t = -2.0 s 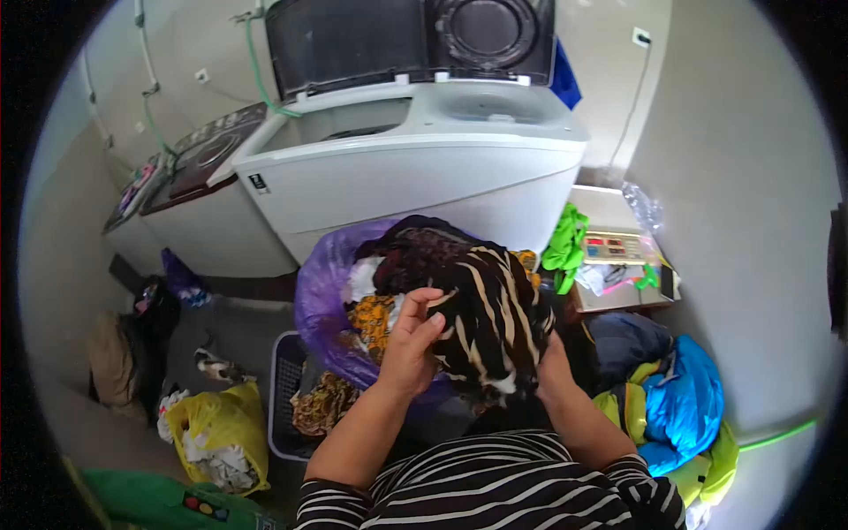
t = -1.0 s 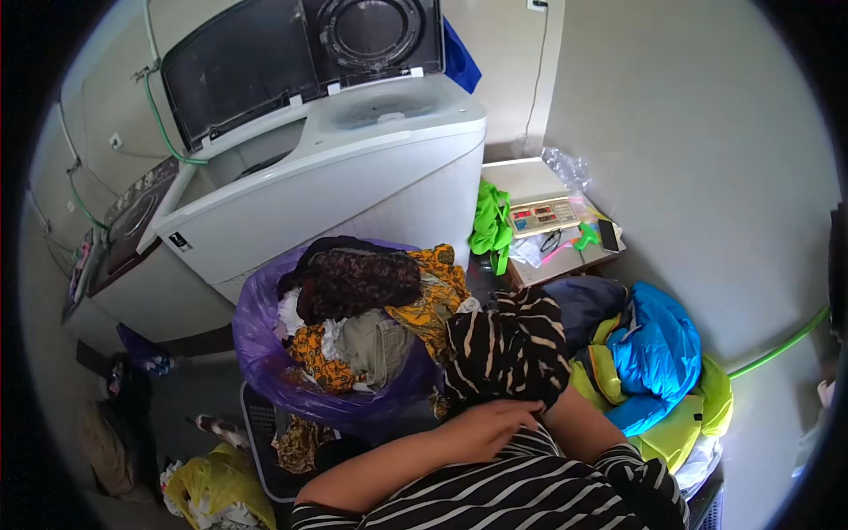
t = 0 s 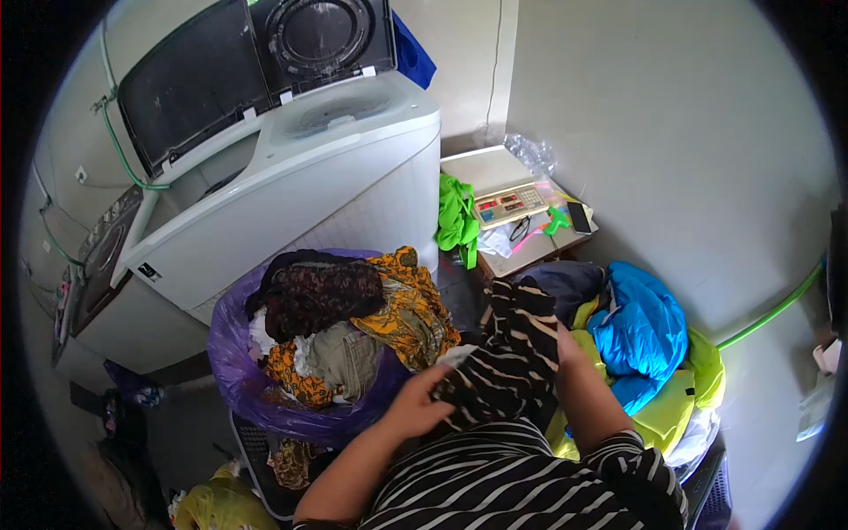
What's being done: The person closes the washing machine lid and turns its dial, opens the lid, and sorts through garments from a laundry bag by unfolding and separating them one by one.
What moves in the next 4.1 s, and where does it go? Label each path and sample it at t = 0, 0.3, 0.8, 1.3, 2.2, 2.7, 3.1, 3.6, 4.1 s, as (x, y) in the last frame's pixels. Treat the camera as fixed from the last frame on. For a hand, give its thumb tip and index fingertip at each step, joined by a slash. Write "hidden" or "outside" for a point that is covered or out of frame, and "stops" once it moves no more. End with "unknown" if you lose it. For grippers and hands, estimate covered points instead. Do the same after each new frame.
black and tan striped garment: (504, 360) (453, 354) (442, 356) (443, 362) (444, 370) (462, 391) (456, 366) (459, 345) (425, 347)
left hand: (454, 406)/(464, 375) (395, 364)/(414, 344) (392, 344)/(421, 331) (383, 352)/(392, 330) (395, 378)/(413, 364) (432, 410)/(439, 409) (382, 378)/(401, 362) (364, 370)/(370, 351) (270, 335)/(304, 326)
right hand: (516, 318)/(503, 298) (531, 326)/(528, 319) (502, 353)/(500, 341) (514, 373)/(499, 353) (546, 335)/(547, 340) (504, 404)/(501, 397) (568, 311)/(568, 307) (597, 270)/(593, 272) (571, 271)/(568, 272)

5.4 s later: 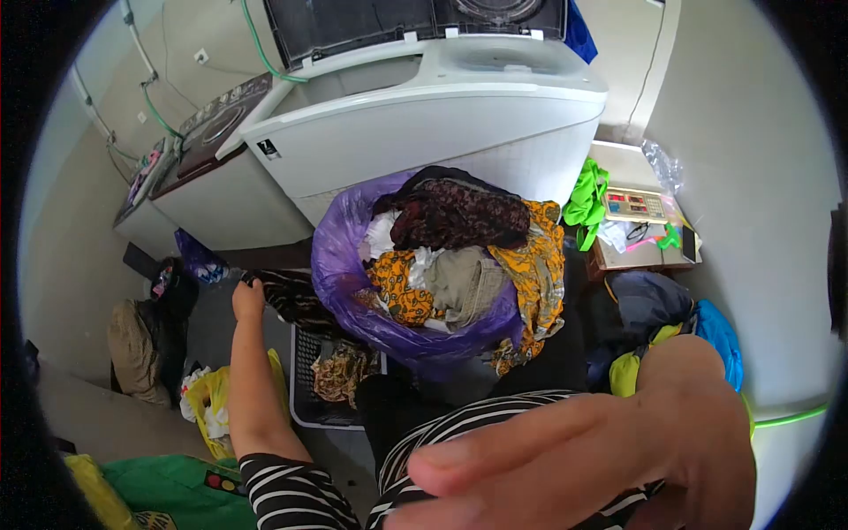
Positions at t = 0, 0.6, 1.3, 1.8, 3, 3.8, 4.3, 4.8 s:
black and tan striped garment: (294, 299) (344, 360) (331, 330) stops
purple plastic bag of clothes: (427, 269) (427, 269) (427, 269) (427, 269) (422, 254) (414, 230) (394, 226) (393, 240)
lavender plastic laundry basket: (331, 378) (331, 378) (331, 378) (331, 378) (304, 345) stops
left hand: (255, 282)/(250, 291) (314, 364)/(307, 371) (309, 358)/(296, 360) (380, 451)/(370, 449) (337, 333)/(326, 327) (424, 271)/(409, 258) (412, 261)/(407, 255) (332, 281)/(336, 277)
right hand: outside (583, 524)/outside outside (641, 402)/(642, 390) (536, 256)/(549, 243) (504, 258)/(528, 233) (489, 228)/(513, 212) (493, 246)/(498, 232)

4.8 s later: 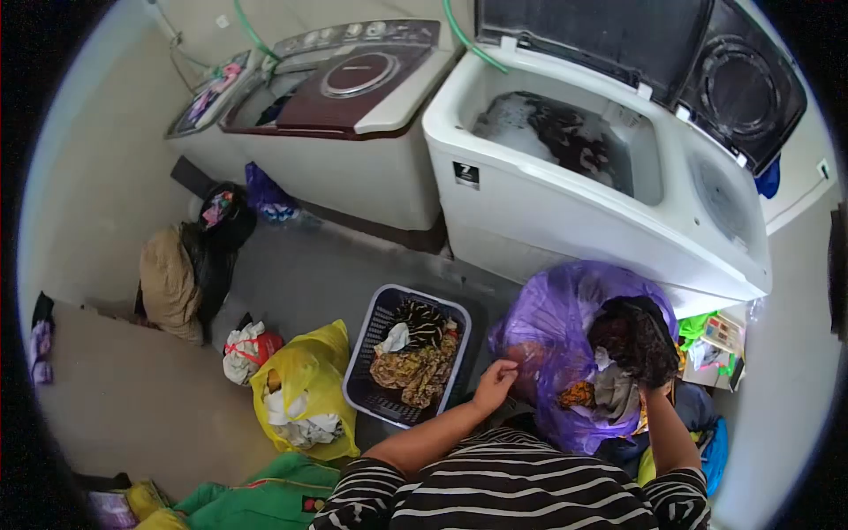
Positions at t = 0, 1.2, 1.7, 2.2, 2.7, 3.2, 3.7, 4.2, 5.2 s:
purple plastic bag of clothes: (583, 355) (600, 336) (584, 290) (608, 283) (621, 266) (611, 158) stops
lavender plastic laundry basket: (408, 356) (382, 304) (389, 151) stops
large dark washing machine lid: (590, 40) (590, 40) (590, 40) (590, 40) outside outside (584, 52) (563, 83) (548, 72)
silver washing machine dial: hidden hidden hidden hidden hidden hidden outside (645, 46) (649, 59)
left hand: (513, 374)/(515, 368) (398, 370)/(399, 373) (325, 225)/(327, 224) (455, 43)/(461, 35) outside outside (460, 3)/outside (463, 46)/(462, 41) (458, 59)/(458, 52)
right hand: (643, 379)/(645, 356) (652, 368)/(665, 369) (656, 364)/(673, 380) (618, 365)/(645, 369) (629, 364)/(647, 372) (699, 347)/(703, 352) (749, 42)/(754, 35) (652, 60)/(657, 54) (646, 63)/(656, 60)

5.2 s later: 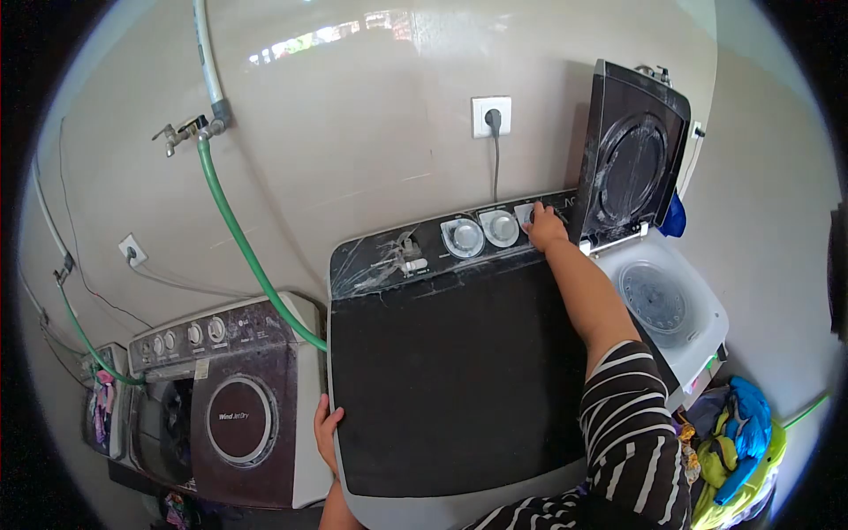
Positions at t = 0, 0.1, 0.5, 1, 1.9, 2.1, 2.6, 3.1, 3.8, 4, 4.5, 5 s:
large dark washing machine lid: (464, 382) (464, 382) (464, 382) (464, 382) (464, 382) (485, 386) (509, 394) (507, 377) (441, 246) (432, 224) (421, 207) (416, 210)
right hand: (530, 226)/(538, 211) (530, 225)/(538, 210) (528, 221)/(542, 213) (527, 214)/(547, 217) (540, 368)/(528, 355) (606, 491)/(584, 484) (622, 484)/(609, 489) (633, 443)/(626, 459) (649, 194)/(612, 221) (611, 132)/(582, 163) (536, 73)/(513, 98) (490, 84)/(475, 84)

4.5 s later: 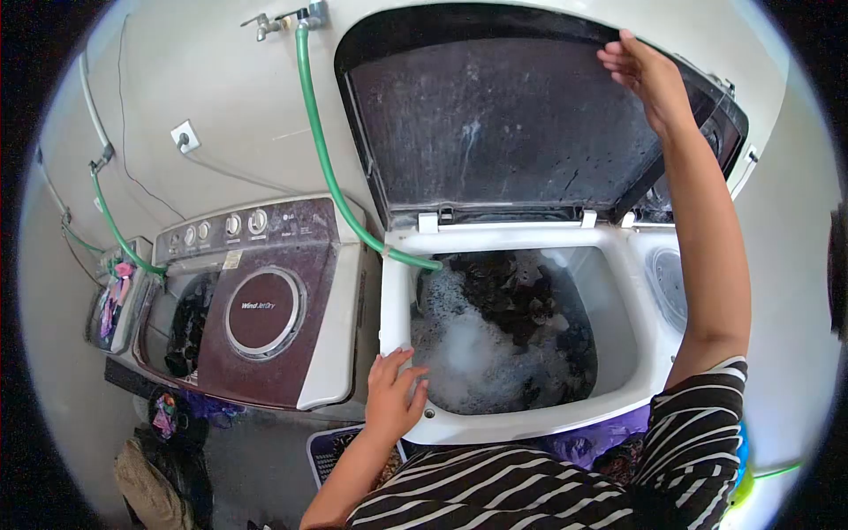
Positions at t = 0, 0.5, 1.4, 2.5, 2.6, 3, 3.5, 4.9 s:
left hand: (424, 384)/(424, 372) (422, 384)/(424, 371) (418, 382)/(423, 370) (420, 392)/(424, 383) (420, 392)/(423, 384) (410, 385)/(406, 370) (410, 383)/(405, 362) (521, 423)/(513, 408)
right hand: (628, 31)/(606, 46) (593, 29)/(578, 30) (535, 118)/(536, 98) (648, 334)/(653, 320) (653, 346)/(663, 331) (651, 352)/(666, 339) (646, 345)/(661, 334) (716, 435)/(724, 423)

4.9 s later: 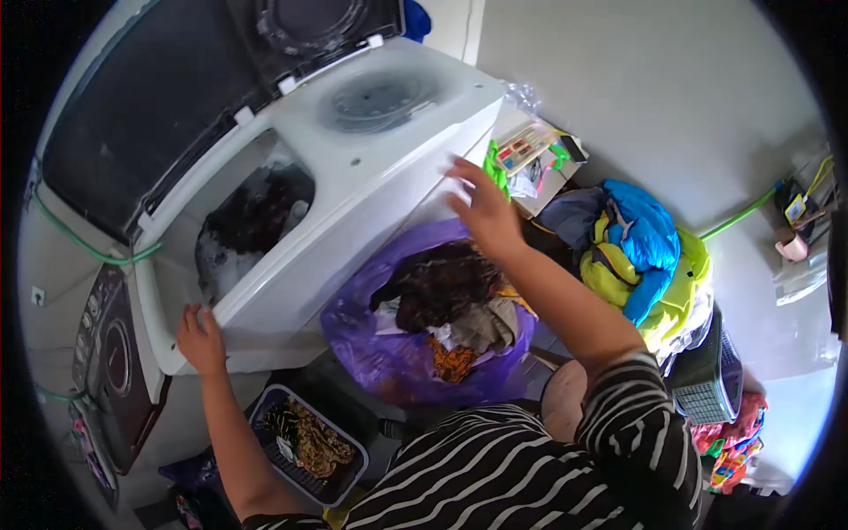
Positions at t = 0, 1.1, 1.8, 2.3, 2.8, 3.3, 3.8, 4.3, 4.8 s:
round wooden stool: (567, 400) (577, 401) (558, 416) hidden hidden hidden hidden hidden hidden
right hand: (454, 203)/(454, 181) (566, 423)/(559, 425) (562, 449)/(545, 445) unknown

